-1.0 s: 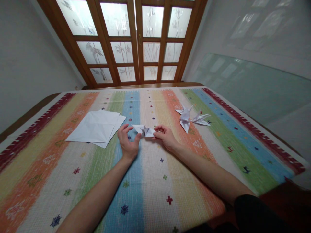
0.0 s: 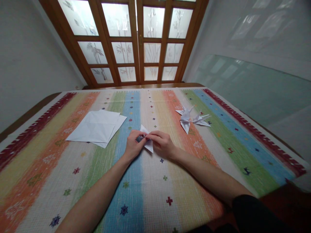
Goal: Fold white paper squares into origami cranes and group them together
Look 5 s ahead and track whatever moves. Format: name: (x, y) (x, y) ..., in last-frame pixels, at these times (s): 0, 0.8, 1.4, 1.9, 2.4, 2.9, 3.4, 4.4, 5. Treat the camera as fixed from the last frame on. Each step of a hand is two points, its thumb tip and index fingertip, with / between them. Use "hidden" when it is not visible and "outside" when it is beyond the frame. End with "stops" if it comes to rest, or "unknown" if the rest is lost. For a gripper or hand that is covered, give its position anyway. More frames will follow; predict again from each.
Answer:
white origami crane: (146, 138) (147, 138) (149, 137) (149, 137) (148, 135) (146, 132) (147, 131) (187, 111) (188, 110)
left hand: (148, 136)/(147, 137) (148, 136)/(148, 137) (150, 137)/(149, 136) (151, 140)/(147, 130) (143, 134)/(142, 128) (138, 130)/(133, 126) (136, 129)/(132, 126) (135, 130)/(136, 130) (113, 133)/(106, 128)
right hand: (153, 139)/(145, 138) (152, 138)/(149, 139) (153, 134)/(152, 136) (151, 135)/(151, 137) (151, 133)/(151, 132) (155, 131)/(157, 132) (159, 129)/(159, 125) (177, 131)/(173, 126) (177, 126)/(176, 122)

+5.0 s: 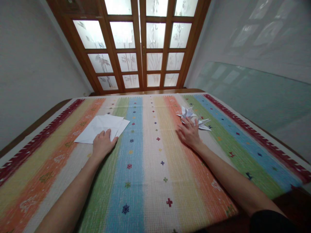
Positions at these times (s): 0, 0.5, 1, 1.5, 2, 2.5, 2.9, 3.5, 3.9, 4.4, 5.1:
white paper square: (101, 129) (118, 117) (158, 139) (157, 133) (156, 135) (154, 136) (154, 136) (154, 135) (156, 119) (145, 128) (145, 130)
left hand: (117, 136)/(111, 131) (120, 132)/(121, 135) (146, 156)/(144, 151) (140, 143)/(142, 142) (138, 140)/(135, 127) (155, 144)/(155, 134) (153, 142)/(149, 132) (161, 151)/(160, 146) (149, 127)/(150, 131) (139, 126)/(140, 124) (139, 128)/(140, 127)
right hand: (178, 130)/(176, 126) (175, 136)/(173, 129) (175, 141)/(167, 136) (173, 142)/(167, 142) (170, 135)/(171, 127) (162, 140)/(156, 135) (164, 145)/(163, 133) (169, 144)/(168, 145) (166, 129)/(172, 116) (156, 136)/(160, 140) (158, 137)/(161, 141)

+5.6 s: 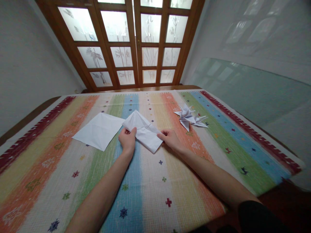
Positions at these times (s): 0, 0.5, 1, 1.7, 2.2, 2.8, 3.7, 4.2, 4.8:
white paper square: (143, 131) (146, 135) (146, 136) (149, 136) (147, 136) (144, 134) stops
left hand: (135, 128)/(130, 126) (156, 143)/(151, 129) (153, 139)/(149, 127) (150, 133)/(146, 124) (148, 137)/(149, 136) (149, 147)/(149, 148) (154, 150)/(151, 152) (153, 149)/(153, 147) (152, 150)/(153, 151)
right hand: (157, 135)/(159, 139) (160, 138)/(161, 141) (161, 137)/(160, 133) (154, 174)/(150, 153) (156, 156)/(156, 158) (155, 152)/(153, 146) (159, 147)/(154, 146) (158, 147)/(155, 145) (158, 147)/(157, 148)

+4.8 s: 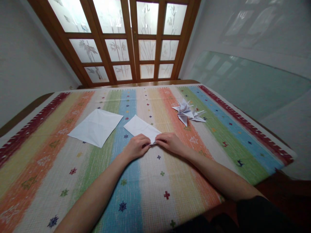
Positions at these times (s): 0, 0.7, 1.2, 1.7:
left hand: (150, 145)/(151, 146) (150, 147)/(152, 146) (149, 141)/(147, 143) (144, 132)/(144, 129)
right hand: (156, 142)/(155, 143) (155, 146)/(154, 146) (158, 141)/(159, 142) (157, 131)/(157, 130)

